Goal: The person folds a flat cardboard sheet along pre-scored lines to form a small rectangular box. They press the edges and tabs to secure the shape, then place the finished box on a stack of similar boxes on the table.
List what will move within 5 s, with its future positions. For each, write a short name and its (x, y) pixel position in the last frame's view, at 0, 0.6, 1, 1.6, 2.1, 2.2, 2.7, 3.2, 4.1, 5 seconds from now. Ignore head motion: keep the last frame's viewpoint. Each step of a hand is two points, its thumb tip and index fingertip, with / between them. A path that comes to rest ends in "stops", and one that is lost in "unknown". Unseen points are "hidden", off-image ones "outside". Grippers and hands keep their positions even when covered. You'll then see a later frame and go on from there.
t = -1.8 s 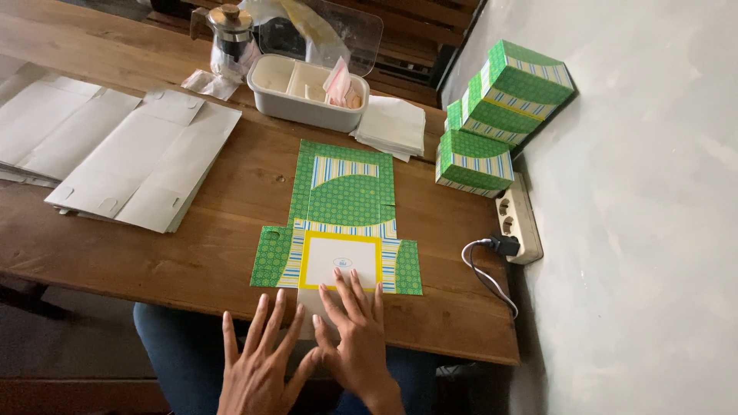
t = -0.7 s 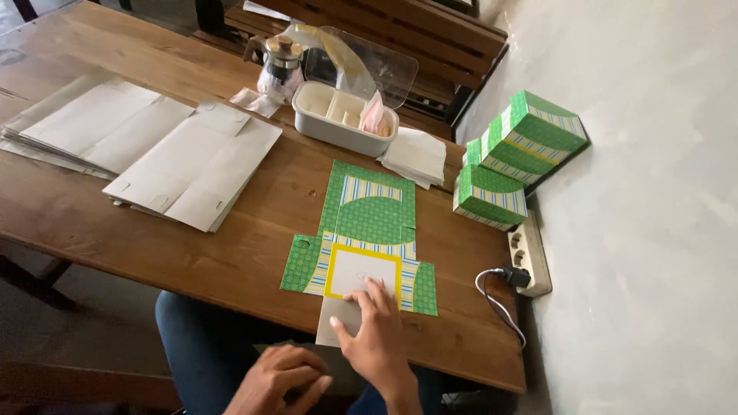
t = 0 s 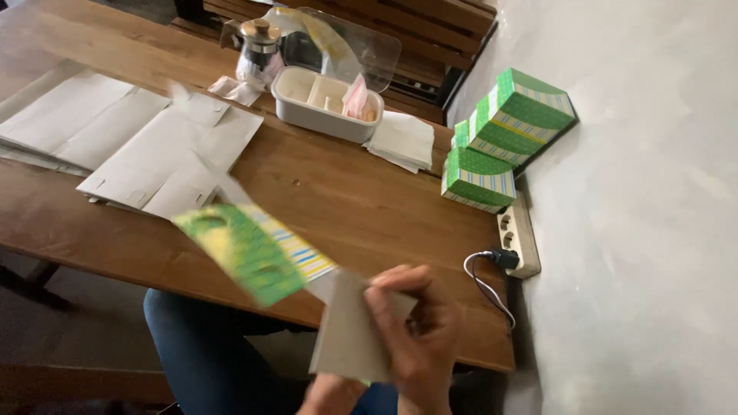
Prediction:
green patterned cardboard box blank: (294, 259) (390, 242) (396, 232) (369, 264) (371, 254) (369, 253) (368, 254) (357, 253) (337, 254) (333, 252)
left hand: (381, 292)/(399, 276) (338, 295)/(337, 271) (385, 309)/(344, 259) (295, 325)/(319, 326) (374, 313)/(406, 282) (379, 318)/(399, 289) (365, 326)/(365, 310) (369, 326)/(371, 275) (382, 336)/(375, 281) (388, 315)/(378, 271)
right hand: (376, 292)/(377, 295) (446, 283)/(437, 263) (432, 293)/(427, 282) (431, 310)/(426, 296) (424, 317)/(440, 279) (437, 311)/(433, 291) (442, 313)/(441, 316) (447, 304)/(448, 297) (405, 278)/(414, 253) (374, 374)/(399, 324)

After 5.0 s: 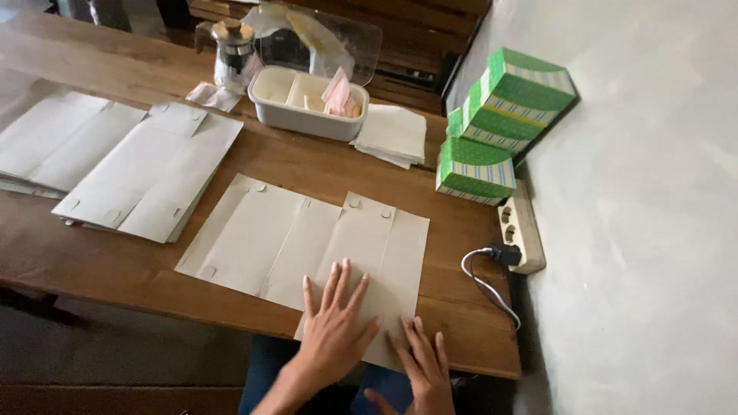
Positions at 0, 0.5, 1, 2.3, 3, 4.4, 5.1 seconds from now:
green patterned cardboard box blank: (317, 259) (319, 258) (311, 261) (300, 254) (298, 253) (303, 242) (306, 244)
left hand: (379, 323)/(366, 277) (348, 348)/(346, 297) (347, 351)/(347, 299) (350, 278)/(346, 294) (346, 277)/(356, 276) (354, 284)/(363, 290) (364, 288)/(371, 289)
right hand: (365, 387)/(390, 333) (417, 340)/(411, 324) (411, 293)/(410, 284) (364, 358)/(369, 330) (374, 319)/(372, 308) (365, 298)/(361, 294) (373, 295)/(372, 297)

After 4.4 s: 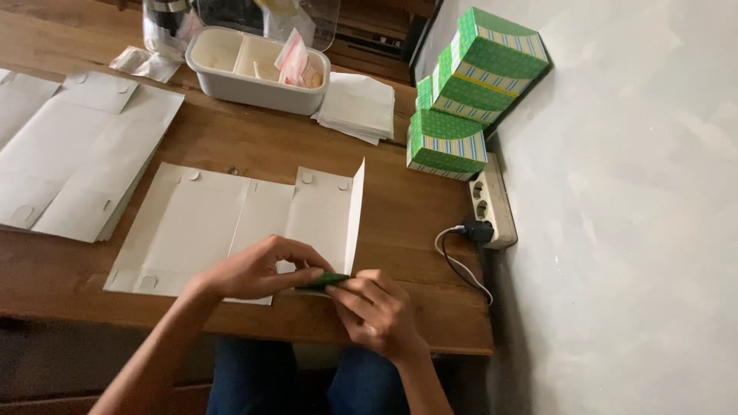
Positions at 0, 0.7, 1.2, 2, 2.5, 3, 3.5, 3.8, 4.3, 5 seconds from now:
green patterned cardboard box blank: (259, 234) (263, 237) (262, 239) (266, 235) (265, 233) (261, 239) (256, 247) (253, 247) (253, 246) (247, 250)
left hand: (321, 276)/(331, 281) (331, 281)/(340, 280) (333, 278)/(338, 278) (336, 287)/(343, 286) (336, 287)/(341, 289) (328, 294)/(335, 290) (327, 295)/(334, 293) (329, 319)/(338, 291) (330, 311)/(337, 293) (321, 317)/(330, 303)
right hand: (333, 292)/(329, 288) (342, 287)/(341, 290) (339, 292)/(335, 296) (341, 293)/(337, 296) (336, 298)/(330, 302) (341, 318)/(330, 302) (341, 309)/(329, 302) (350, 314)/(337, 295) (339, 298)/(345, 285) (328, 317)/(337, 296)

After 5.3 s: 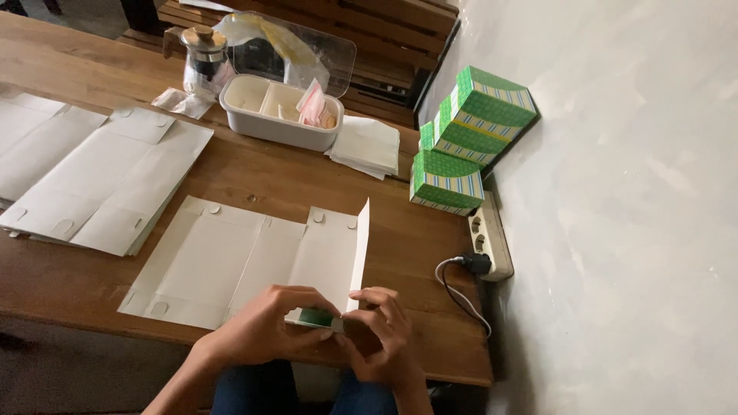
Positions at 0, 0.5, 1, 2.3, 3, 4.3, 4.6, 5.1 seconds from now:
green patterned cardboard box blank: (265, 266) (263, 254) (264, 245) (264, 253) (269, 273) stops
left hand: (330, 334)/(337, 322) (336, 317)/(334, 320) (335, 313)/(337, 320) (347, 311)/(337, 324) (331, 339)/(334, 324) (331, 337)/(333, 337) (336, 343)/(337, 338) (341, 343)/(346, 332)
right hand: (336, 332)/(345, 317) (333, 332)/(338, 318) (331, 331)/(341, 318) (332, 341)/(341, 323) (346, 333)/(347, 332) (343, 337)/(342, 331) (343, 339)/(347, 335) (353, 342)/(351, 330)

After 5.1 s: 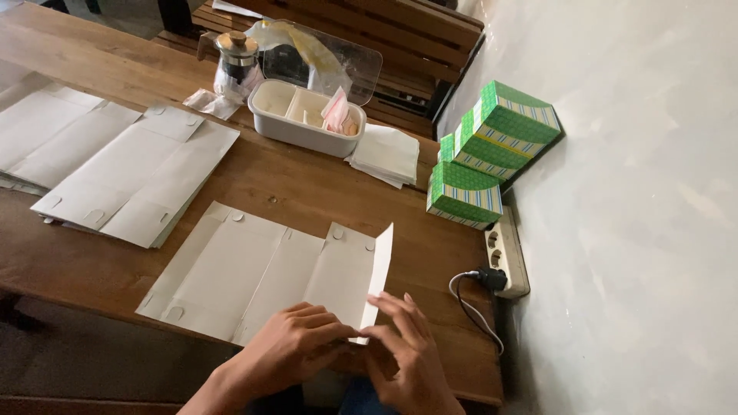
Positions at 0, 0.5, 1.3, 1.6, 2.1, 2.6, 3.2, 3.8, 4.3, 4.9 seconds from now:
green patterned cardboard box blank: (284, 277) (284, 276) (277, 280) (285, 279) (308, 276) (313, 275) (302, 275) (330, 270) (333, 265) (323, 257)
left hand: (350, 348)/(355, 338) (354, 345)/(345, 343) (277, 371)/(257, 344) (297, 371)/(272, 329) (302, 375)/(290, 316) (248, 370)/(273, 295) (243, 354)/(255, 267) (279, 322)/(258, 258) (286, 314)/(293, 295) (244, 321)/(246, 329)
right hand: (361, 348)/(360, 336) (367, 344)/(366, 317) (392, 278)/(404, 253) (376, 279)/(392, 244) (395, 310)/(401, 294) (366, 358)/(393, 319) (289, 397)/(328, 345) (306, 372)/(303, 346) (312, 370)/(310, 332) (323, 311)/(318, 309)

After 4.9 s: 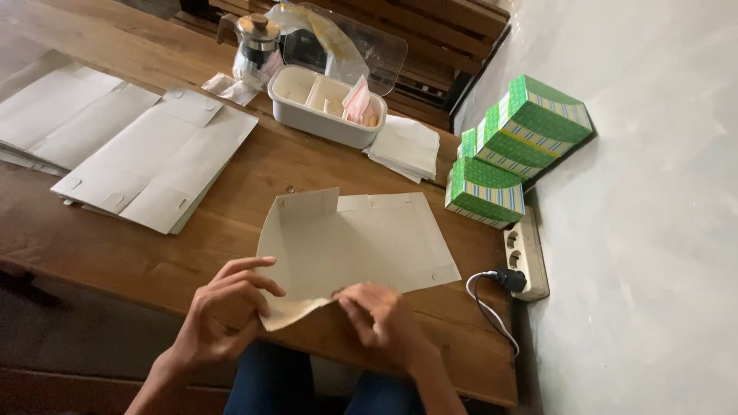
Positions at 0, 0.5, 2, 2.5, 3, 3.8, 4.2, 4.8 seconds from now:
green patterned cardboard box blank: (343, 250) (351, 241) (359, 239) (366, 240) stops
left hand: (262, 312)/(264, 320) (290, 295)/(295, 298) (316, 278)/(327, 274) (323, 290)/(321, 285) (324, 293)/(327, 289) (323, 291)/(324, 286) (326, 315)/(331, 290) (331, 310)/(336, 289)
right hand: (341, 305)/(335, 302) (339, 275)/(338, 276) (343, 308)/(329, 291) (335, 296)/(331, 296) (328, 302)/(330, 301) (340, 307)/(331, 298) (331, 304)/(333, 298) (344, 298)/(350, 285)

